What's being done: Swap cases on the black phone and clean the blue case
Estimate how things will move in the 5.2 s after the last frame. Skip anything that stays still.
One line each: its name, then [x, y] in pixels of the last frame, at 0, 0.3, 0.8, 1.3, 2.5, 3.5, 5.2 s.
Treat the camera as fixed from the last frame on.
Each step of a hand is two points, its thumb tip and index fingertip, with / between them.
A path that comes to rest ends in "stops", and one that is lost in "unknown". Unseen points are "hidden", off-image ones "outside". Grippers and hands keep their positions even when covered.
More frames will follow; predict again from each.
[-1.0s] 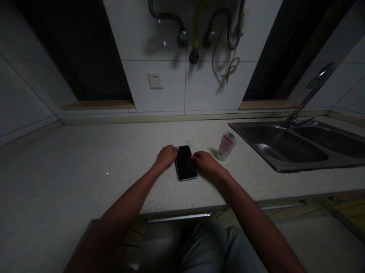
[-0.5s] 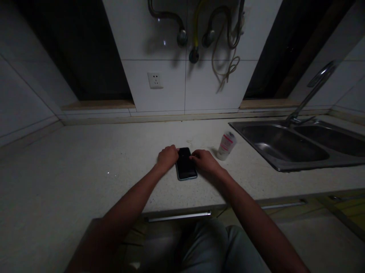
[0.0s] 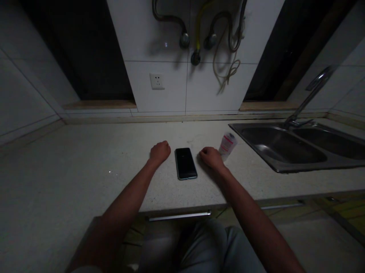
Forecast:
black smartphone: [185, 163] [185, 163] [185, 163] [185, 163] [185, 156] [183, 152] [182, 150]
blue cartoon phone case: [186, 165] [186, 165] [186, 165] [185, 164] [185, 158] [183, 154] [183, 150]
left hand: [167, 146]/[167, 147] [170, 148]/[168, 147] [182, 146]/[177, 146] [193, 163]/[183, 153] [179, 138]/[194, 148] [170, 138]/[188, 143] [189, 147]/[181, 143]
right hand: [202, 153]/[200, 155] [201, 152]/[200, 154] [202, 152]/[205, 150] [200, 153]/[200, 153] [194, 145]/[193, 147] [189, 148]/[192, 154] [190, 152]/[187, 157]

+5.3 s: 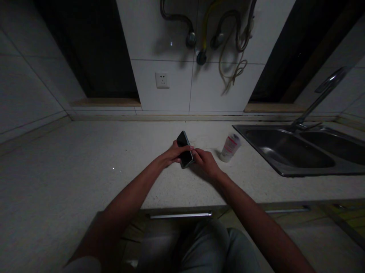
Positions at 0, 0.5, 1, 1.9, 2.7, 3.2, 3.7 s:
black smartphone: [185, 149] [183, 152] [185, 152] [174, 156] [169, 149] stops
blue cartoon phone case: [186, 149] [185, 145] [185, 146] [198, 145] [191, 155] stops
left hand: [192, 147]/[185, 143] [189, 154]/[186, 144] [184, 150]/[186, 147] [186, 146]/[183, 142] [175, 153]/[166, 147] stops
right hand: [192, 153]/[189, 157] [190, 156]/[188, 156] [190, 155]/[187, 154] [210, 142]/[210, 139] [203, 153]/[203, 148] [199, 160]/[197, 151] [199, 162]/[196, 152]

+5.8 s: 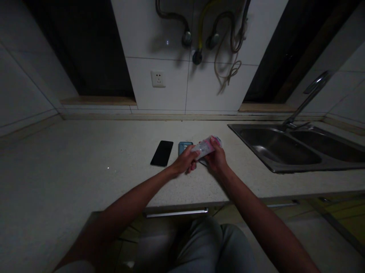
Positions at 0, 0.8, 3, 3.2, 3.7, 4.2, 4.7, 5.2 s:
white and pink cleanser tube: [206, 148] [208, 147] [222, 147] [222, 147] [215, 148] [216, 141] [210, 144] [212, 145]
small white wipe: [203, 162] [203, 162] [205, 157] [195, 159] [198, 158] [197, 160] stops
right hand: [211, 138]/[208, 141] [212, 139]/[210, 141] [234, 140]/[230, 143] [234, 141]/[231, 143] [219, 140]/[221, 142] [215, 139]/[218, 137] [203, 147]/[206, 140] [206, 145]/[209, 140]

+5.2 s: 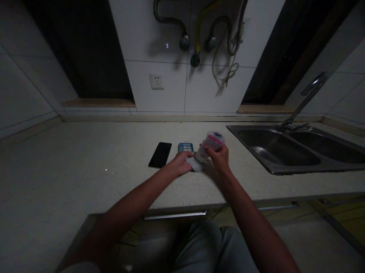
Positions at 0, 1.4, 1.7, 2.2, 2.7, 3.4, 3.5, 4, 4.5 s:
blue cartoon phone case: [186, 149] [186, 149] [186, 149] [186, 149] [186, 149] [186, 149] [186, 149] [186, 159] [186, 155]
white and pink cleanser tube: [210, 146] [207, 146] [207, 148] [224, 146] stops
small white wipe: [194, 164] hidden [189, 162] [184, 151] [184, 151] [188, 149] [190, 149] [191, 150] [194, 144]
right hand: [204, 147]/[207, 142] [199, 150]/[206, 140] [200, 152]/[206, 143] [218, 144]/[225, 143] [226, 147]/[236, 143] [192, 143]/[191, 142] [193, 143]/[192, 142] [196, 143]/[195, 145] [198, 140]/[196, 141]

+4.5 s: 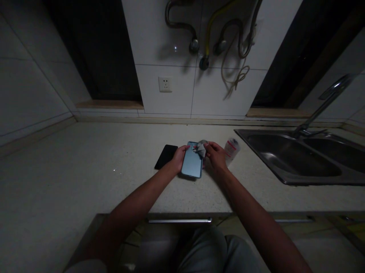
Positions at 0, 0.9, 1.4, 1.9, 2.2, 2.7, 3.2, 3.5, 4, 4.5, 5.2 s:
blue cartoon phone case: [193, 160] [191, 156] [189, 157] [196, 166] [198, 165] [188, 156] [193, 161] [197, 167] [197, 164] [192, 159] [197, 165]
small white wipe: [201, 148] [188, 163] [194, 158] [197, 152] [195, 155] [191, 162] [195, 153] [194, 154] [192, 157] [202, 153] [202, 154]
left hand: [191, 147]/[200, 147] [182, 144]/[197, 147] [181, 144]/[195, 147] [193, 147]/[204, 156] [192, 147]/[204, 154] [180, 144]/[194, 146] [187, 146]/[197, 152] [195, 148]/[206, 157] [190, 146]/[199, 152] [194, 143]/[202, 147] [195, 149]/[201, 148]
right hand: [205, 144]/[203, 145] [192, 166]/[184, 164] [198, 162]/[192, 163] [201, 155]/[195, 149] [197, 156]/[191, 151] [194, 166]/[189, 169] [199, 157]/[193, 156] [200, 156]/[194, 154] [194, 158]/[192, 154] [205, 147]/[205, 143] [206, 148]/[204, 143]

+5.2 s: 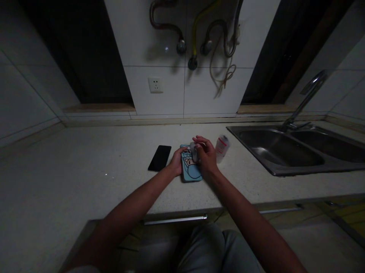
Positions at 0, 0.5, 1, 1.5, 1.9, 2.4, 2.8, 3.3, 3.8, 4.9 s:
blue cartoon phone case: [190, 163] [192, 164] [192, 167] [190, 166] [184, 160] [192, 166] [185, 162] [195, 170] [184, 159] [181, 154]
small white wipe: [194, 152] [192, 153] [191, 156] [189, 160] [188, 163] hidden hidden hidden hidden hidden
left hand: [188, 148]/[194, 147] [184, 144]/[196, 147] [185, 144]/[197, 149] [178, 143]/[193, 149] [173, 143]/[188, 145] [183, 144]/[196, 149] [175, 144]/[189, 145] [187, 145]/[198, 152] [173, 145]/[188, 147] [168, 148]/[181, 143]
right hand: [197, 146]/[196, 141] [194, 149]/[192, 151] [195, 152]/[187, 148] [185, 163]/[180, 161] [190, 166]/[189, 170] [197, 152]/[195, 152] [187, 159]/[187, 158] [194, 153]/[191, 150] [182, 172]/[177, 170] [191, 167]/[186, 166]

